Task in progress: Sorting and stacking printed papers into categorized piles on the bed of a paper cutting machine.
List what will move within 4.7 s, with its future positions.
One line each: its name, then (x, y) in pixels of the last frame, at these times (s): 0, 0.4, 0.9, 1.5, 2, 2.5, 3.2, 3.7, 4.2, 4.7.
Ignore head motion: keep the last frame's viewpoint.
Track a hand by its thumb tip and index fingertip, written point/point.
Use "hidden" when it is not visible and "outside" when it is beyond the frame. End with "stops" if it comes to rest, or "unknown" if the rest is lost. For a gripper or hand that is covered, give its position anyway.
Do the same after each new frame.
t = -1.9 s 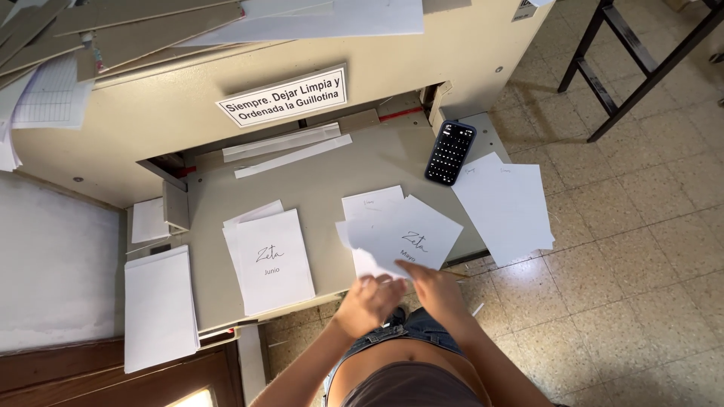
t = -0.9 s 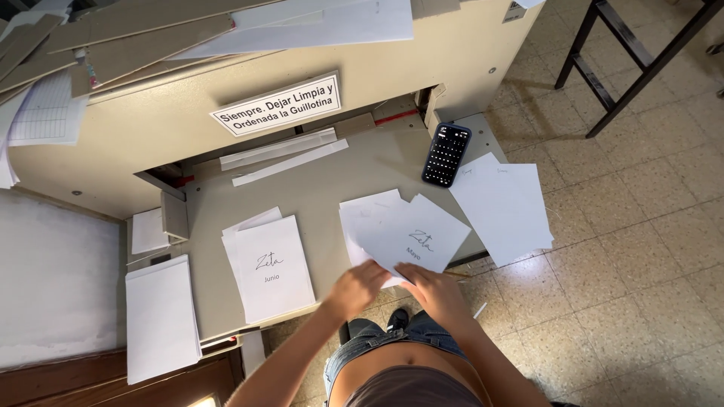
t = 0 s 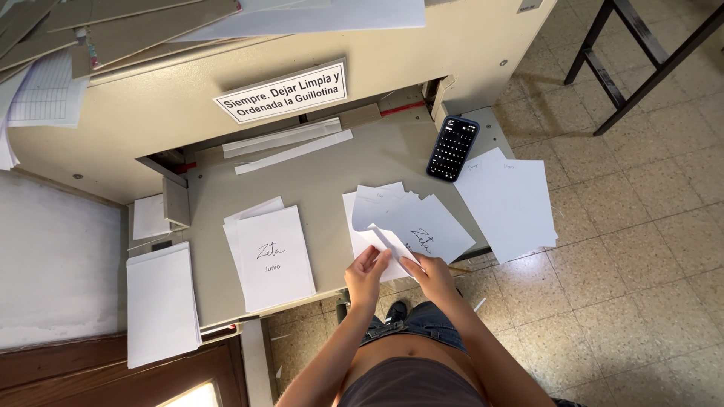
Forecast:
stack of sheets with Zeta Mayo cover: (412, 230) (420, 231) (420, 231) (420, 231) (415, 233) (415, 234) (418, 228) (431, 202) (435, 196) (598, 190)
left hand: (391, 252)/(375, 244) (387, 247)/(381, 240) (388, 245)/(380, 238) (392, 243)/(381, 237) (376, 247)/(374, 243) (388, 248)/(341, 225) (378, 248)/(377, 246) (376, 248)/(374, 250) (377, 245)/(375, 249) (366, 265)/(368, 270)
right hand: (403, 260)/(403, 260) (396, 258)/(405, 272) (391, 253)/(408, 271) (396, 252)/(406, 269) (403, 252)/(409, 264) (399, 251)/(408, 267) (397, 250)/(405, 263) (451, 188)/(451, 177) (449, 184)/(448, 176) (657, 204)/(661, 213)

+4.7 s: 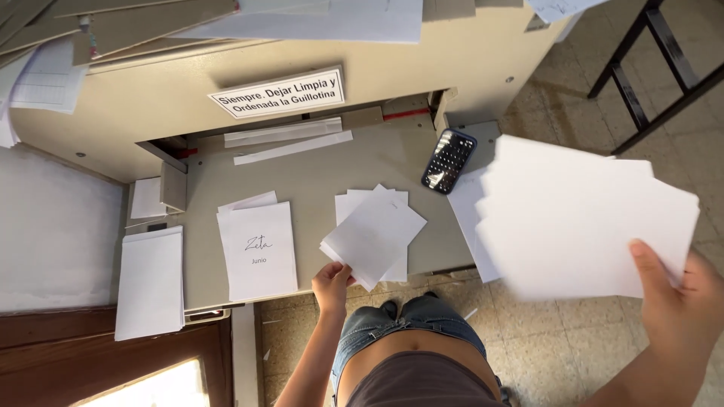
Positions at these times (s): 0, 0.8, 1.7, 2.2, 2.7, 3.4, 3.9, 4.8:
stack of sheets with Zeta Mayo cover: (583, 220) (386, 233) (473, 185) (471, 195) (349, 252) (368, 262) (392, 233) (440, 265)
left hand: (350, 265)/(351, 270) (365, 266)/(360, 272) (374, 287)/(370, 256) (385, 277)/(383, 244) (350, 256)/(351, 241) (353, 284)/(344, 268) (362, 246)/(356, 219) (429, 252)/(439, 228)
right hand: (638, 243)/(642, 253) (358, 278)/(360, 262) (506, 240)/(503, 236) (491, 260)/(488, 262) (391, 283)/(374, 275) (394, 297)/(377, 289) (410, 245)/(406, 238) (473, 258)/(473, 249)

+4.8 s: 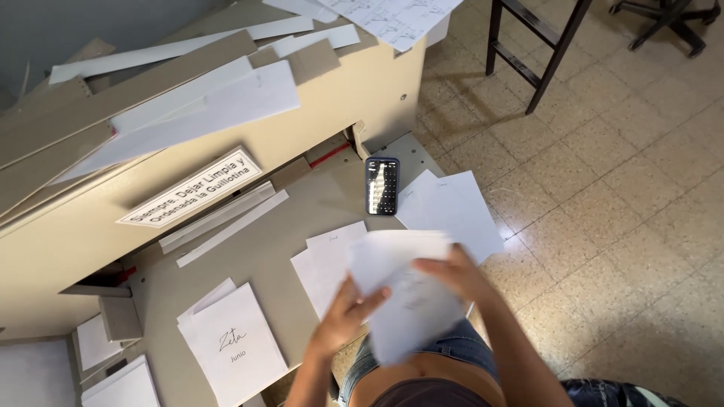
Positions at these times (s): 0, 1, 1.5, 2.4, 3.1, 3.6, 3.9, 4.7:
stack of sheets with Zeta Mayo cover: (407, 292) (495, 196) (560, 183) (549, 189) (546, 191) (550, 190) stops
white sheet with small heading: (416, 201) (416, 201) (442, 218) (456, 209) (437, 243) stops
white sheet with small heading: hidden hidden hidden hidden (436, 215) (465, 213) (456, 217) (474, 206)
left hand: (389, 287)/(391, 258) (478, 206)/(461, 195) (509, 246)/(486, 217) (493, 230)/(506, 215) (484, 245)/(456, 243) (506, 247)/(496, 244) (499, 248)/(485, 242) (493, 228)/(495, 226)
right hand: (435, 270)/(432, 261) (491, 182)/(484, 186) (546, 179)/(538, 173) (543, 188)/(541, 182) (536, 186)/(538, 186) (540, 186)/(543, 185) (543, 187)/(547, 184) (545, 183)/(535, 179)

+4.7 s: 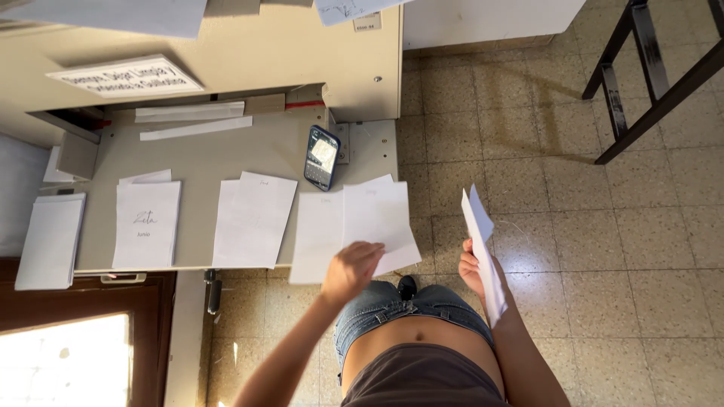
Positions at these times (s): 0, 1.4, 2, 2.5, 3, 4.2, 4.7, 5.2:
stack of sheets with Zeta Mayo cover: (482, 251) (415, 255) (408, 251) (467, 249) (414, 259) (379, 224) (372, 215) (361, 212)
white sheet with small heading: (377, 226) (338, 215) (315, 227) (366, 239) (364, 230) hidden hidden hidden
left hand: (380, 257)/(384, 256) (338, 273)/(335, 255) (330, 273)/(339, 264) (386, 285)/(388, 282) (348, 271)/(342, 254) (369, 223)/(359, 215) (356, 222)/(328, 196) (339, 218)/(312, 192)
right hand: (480, 244)/(473, 234) (427, 234)/(427, 228) (415, 229)/(424, 224) (479, 224)/(480, 207) (422, 240)/(428, 233) (391, 211)/(399, 193) (382, 220)/(391, 197) (374, 214)/(379, 208)

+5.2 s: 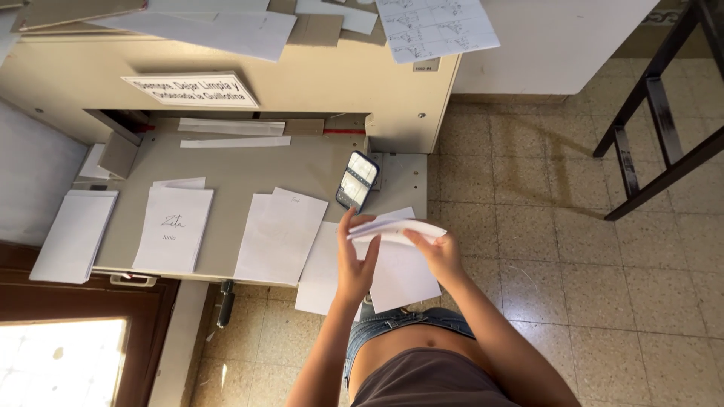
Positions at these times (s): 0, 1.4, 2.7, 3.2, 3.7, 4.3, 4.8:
stack of sheets with Zeta Mayo cover: (396, 234) (410, 239) (472, 272) (493, 268) (449, 280) (540, 300) (533, 294)
white sheet with small heading: (288, 236) (288, 236) (293, 236) (301, 228) hidden hidden hidden
white sheet with small heading: (403, 271) (403, 271) (403, 271) (403, 271) (403, 271) (412, 253) (397, 210)
left hand: (377, 237)/(354, 208) (387, 256)/(377, 229) (292, 255)/(248, 245) (270, 243)/(270, 236) (405, 304)/(421, 312) (419, 302)/(420, 279) (382, 272)/(371, 265)
right hand: (406, 238)/(411, 233) (411, 249)/(414, 234) (467, 296)/(461, 278) (499, 281)/(497, 266) (474, 293)/(462, 279) (547, 305)/(543, 298) (542, 304)/(541, 301)

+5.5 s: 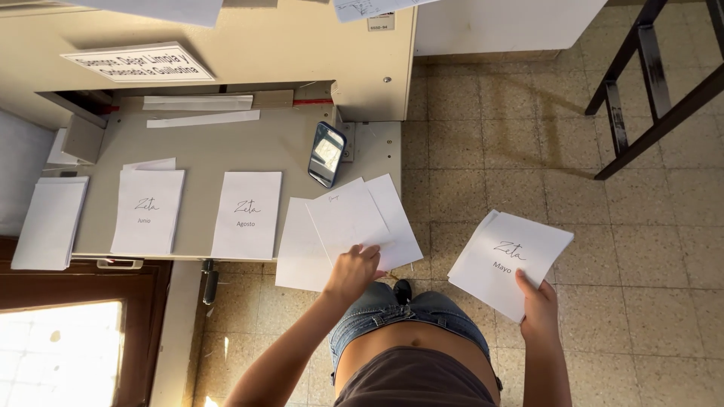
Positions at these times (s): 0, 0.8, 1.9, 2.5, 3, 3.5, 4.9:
stack of sheets with Zeta Mayo cover: (510, 263) (506, 256) (480, 217) (480, 212) (441, 214) (439, 201) (379, 220)
white sheet with small heading: (348, 220) (317, 217) (335, 221) (310, 221) stops
left hand: (384, 276)/(370, 261) (302, 268)/(300, 261) (358, 258)/(366, 248) (388, 214)/(391, 213) (395, 275)/(394, 256) (377, 264)/(381, 244) (344, 221)/(341, 222)
right hand: (518, 272)/(516, 269) (513, 263)/(513, 259) (490, 228)/(495, 222) (494, 233)/(498, 228) (470, 215)/(461, 199) (468, 211)/(466, 189) (391, 222)/(391, 222)

